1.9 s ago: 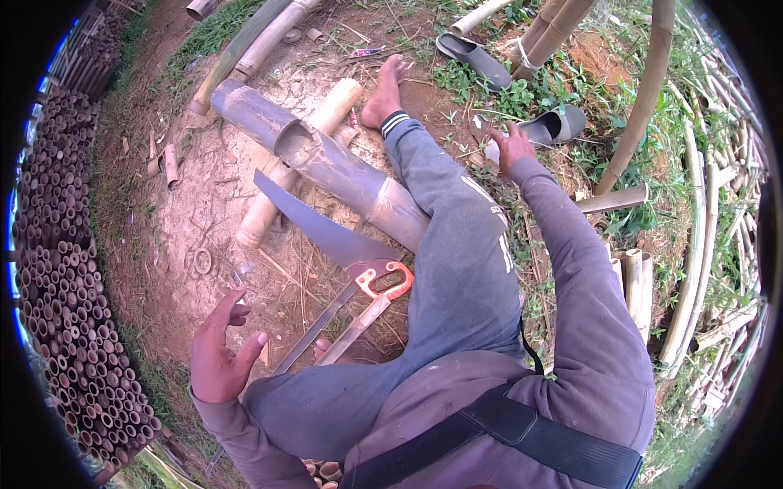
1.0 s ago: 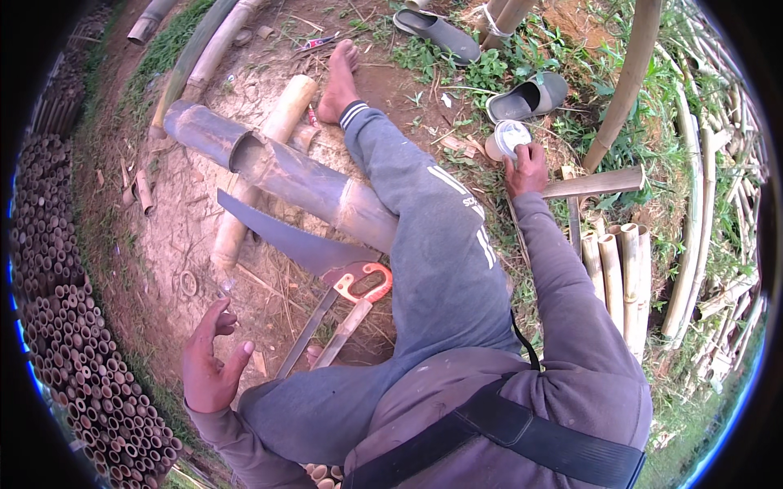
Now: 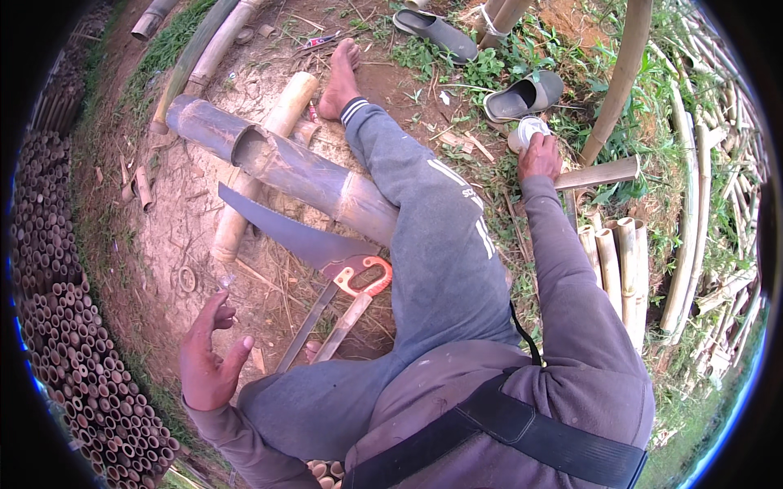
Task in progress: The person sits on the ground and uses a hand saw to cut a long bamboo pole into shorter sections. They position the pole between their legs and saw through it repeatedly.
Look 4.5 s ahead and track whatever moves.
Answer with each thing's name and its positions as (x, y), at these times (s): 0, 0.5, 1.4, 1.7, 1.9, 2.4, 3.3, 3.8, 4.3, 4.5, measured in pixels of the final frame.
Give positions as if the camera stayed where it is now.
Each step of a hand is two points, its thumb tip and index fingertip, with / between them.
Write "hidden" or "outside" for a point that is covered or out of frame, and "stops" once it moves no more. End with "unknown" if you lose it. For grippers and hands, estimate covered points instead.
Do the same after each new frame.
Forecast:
left hand: (249, 343)/(221, 293) (252, 345)/(222, 296) (335, 289)/(325, 240) (334, 285)/(322, 236) (326, 296)/(314, 247) (326, 304)/(311, 255) stops
right hand: (524, 150)/(535, 140) (519, 152)/(533, 137) (399, 207)/(401, 146) (404, 194)/(404, 148) stops

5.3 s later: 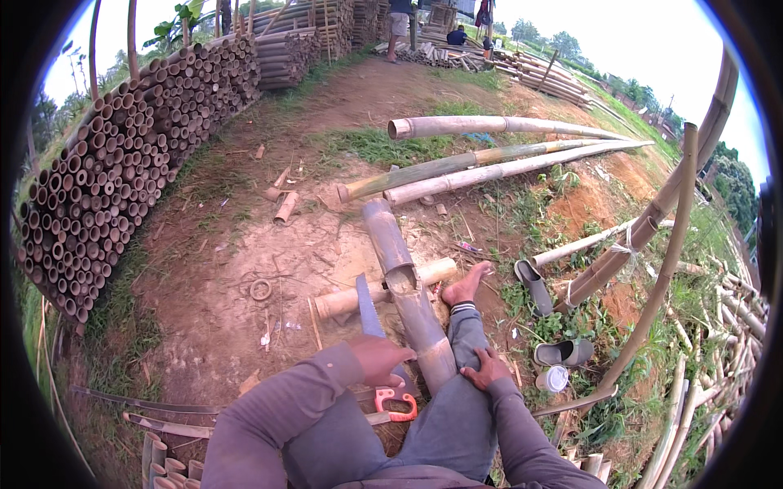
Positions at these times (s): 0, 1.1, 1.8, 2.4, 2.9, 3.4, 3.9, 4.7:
left hand: (399, 384)/(411, 356) (398, 384)/(409, 357) (400, 383)/(410, 356) (401, 382)/(413, 353) (398, 382)/(409, 355) (399, 376)/(407, 351) (550, 261)/(551, 232) (453, 372)/(455, 368)

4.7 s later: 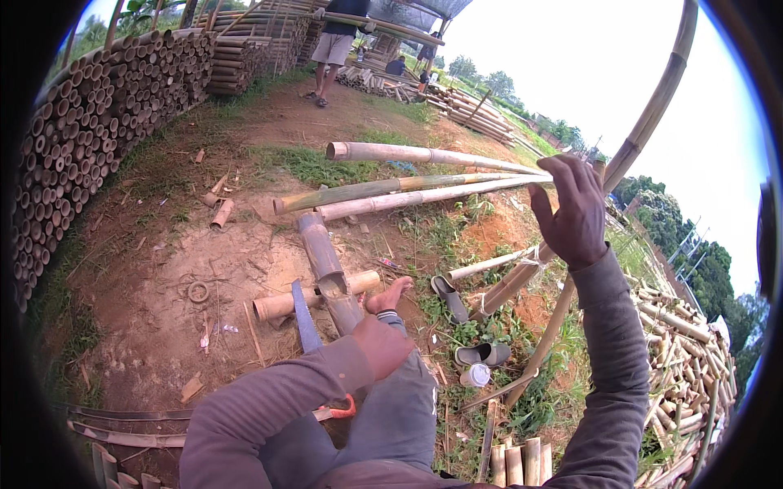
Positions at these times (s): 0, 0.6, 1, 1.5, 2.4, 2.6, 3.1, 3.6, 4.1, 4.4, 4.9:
left hand: (393, 354)/(394, 351) (350, 349)/(352, 328) (353, 352)/(354, 332) (355, 352)/(357, 332) (354, 353)/(357, 332) (353, 352)/(355, 332) (349, 352)/(349, 330) (350, 351)/(350, 331) (345, 351)/(347, 329) stops
right hand: (541, 191)/(548, 173) (378, 373)/(385, 360) (378, 372)/(387, 361) (377, 372)/(387, 361) (378, 368)/(387, 359) (389, 347)/(396, 339) (389, 351)/(398, 343) (389, 352)/(396, 344) (386, 355)/(394, 347) stops

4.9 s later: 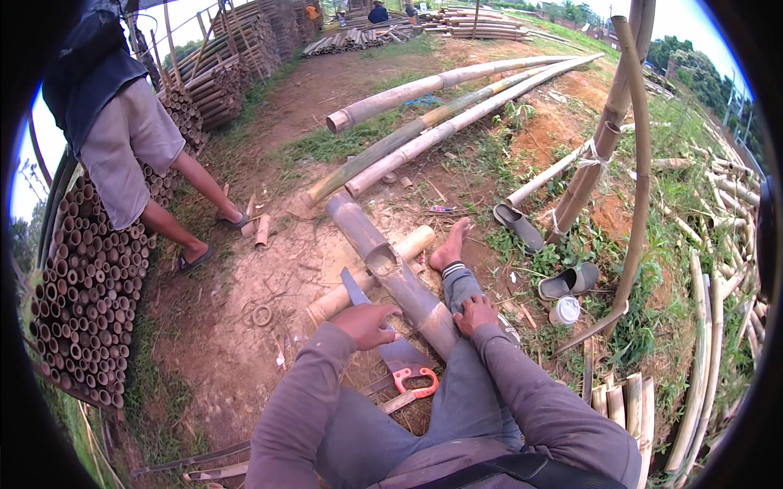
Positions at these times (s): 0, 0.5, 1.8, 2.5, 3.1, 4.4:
left hand: (396, 338)/(398, 314) (398, 336)/(398, 311) (410, 334)/(407, 308) (460, 406)/(510, 387) (378, 375)/(406, 344) (329, 395)/(332, 358)
right hand: (456, 316)/(465, 303) (456, 315)/(466, 303) (465, 313)/(473, 301) (454, 317)/(462, 306) (456, 316)/(464, 304) (408, 396)/(408, 388)

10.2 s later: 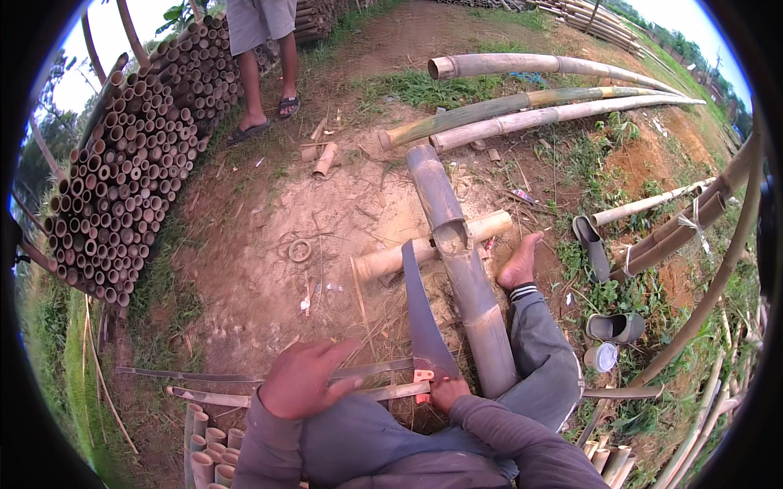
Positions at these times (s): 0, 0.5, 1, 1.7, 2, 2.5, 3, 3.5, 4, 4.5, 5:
hand saw with orange handle: (425, 330) (429, 324) (438, 323) (399, 330) (400, 327) (495, 175) (446, 142) (486, 151) (545, 203) (567, 278) (554, 276)
long pale bamboo pole: (563, 112) (563, 112) (563, 112) (563, 112) (563, 112) (563, 112) (544, 106) (551, 117) (567, 127) stops
left hand: (356, 384)/(355, 345) (358, 381)/(359, 344) (365, 378)/(368, 340) (369, 377)/(372, 337) (368, 377)/(370, 340) (364, 382)/(364, 341) (355, 375)/(356, 335) (352, 370)/(353, 334) (347, 372)/(350, 333) (385, 356)/(390, 319) (355, 364)/(356, 329)
right hand: (435, 397)/(438, 393) (442, 396)/(439, 386) (466, 400)/(467, 387) (441, 391)/(433, 378) (444, 390)/(441, 369) (533, 231)/(535, 211) (489, 160)/(485, 152) (535, 175)/(525, 167) (586, 261)/(583, 247) (574, 328)/(578, 316) (560, 326)/(564, 316)

